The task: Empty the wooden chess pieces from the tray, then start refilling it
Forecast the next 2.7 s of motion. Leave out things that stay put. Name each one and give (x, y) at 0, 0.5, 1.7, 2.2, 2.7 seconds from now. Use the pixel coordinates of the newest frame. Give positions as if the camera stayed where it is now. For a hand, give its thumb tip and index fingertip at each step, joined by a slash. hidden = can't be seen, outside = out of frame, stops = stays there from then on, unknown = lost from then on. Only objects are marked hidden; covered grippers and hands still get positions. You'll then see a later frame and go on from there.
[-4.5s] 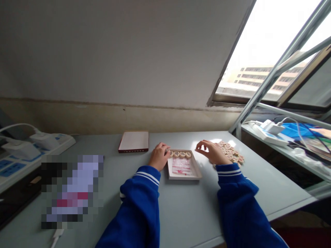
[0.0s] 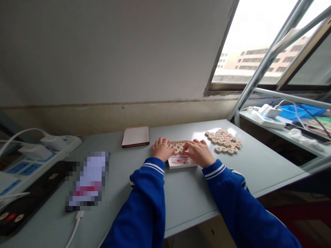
round wooden chess piece: (218, 149) (218, 149) (189, 147) stops
right hand: (183, 151)/(185, 150) (214, 146)/(213, 145) (188, 149)/(189, 148) (207, 143)/(206, 143) (223, 151)/(225, 152)

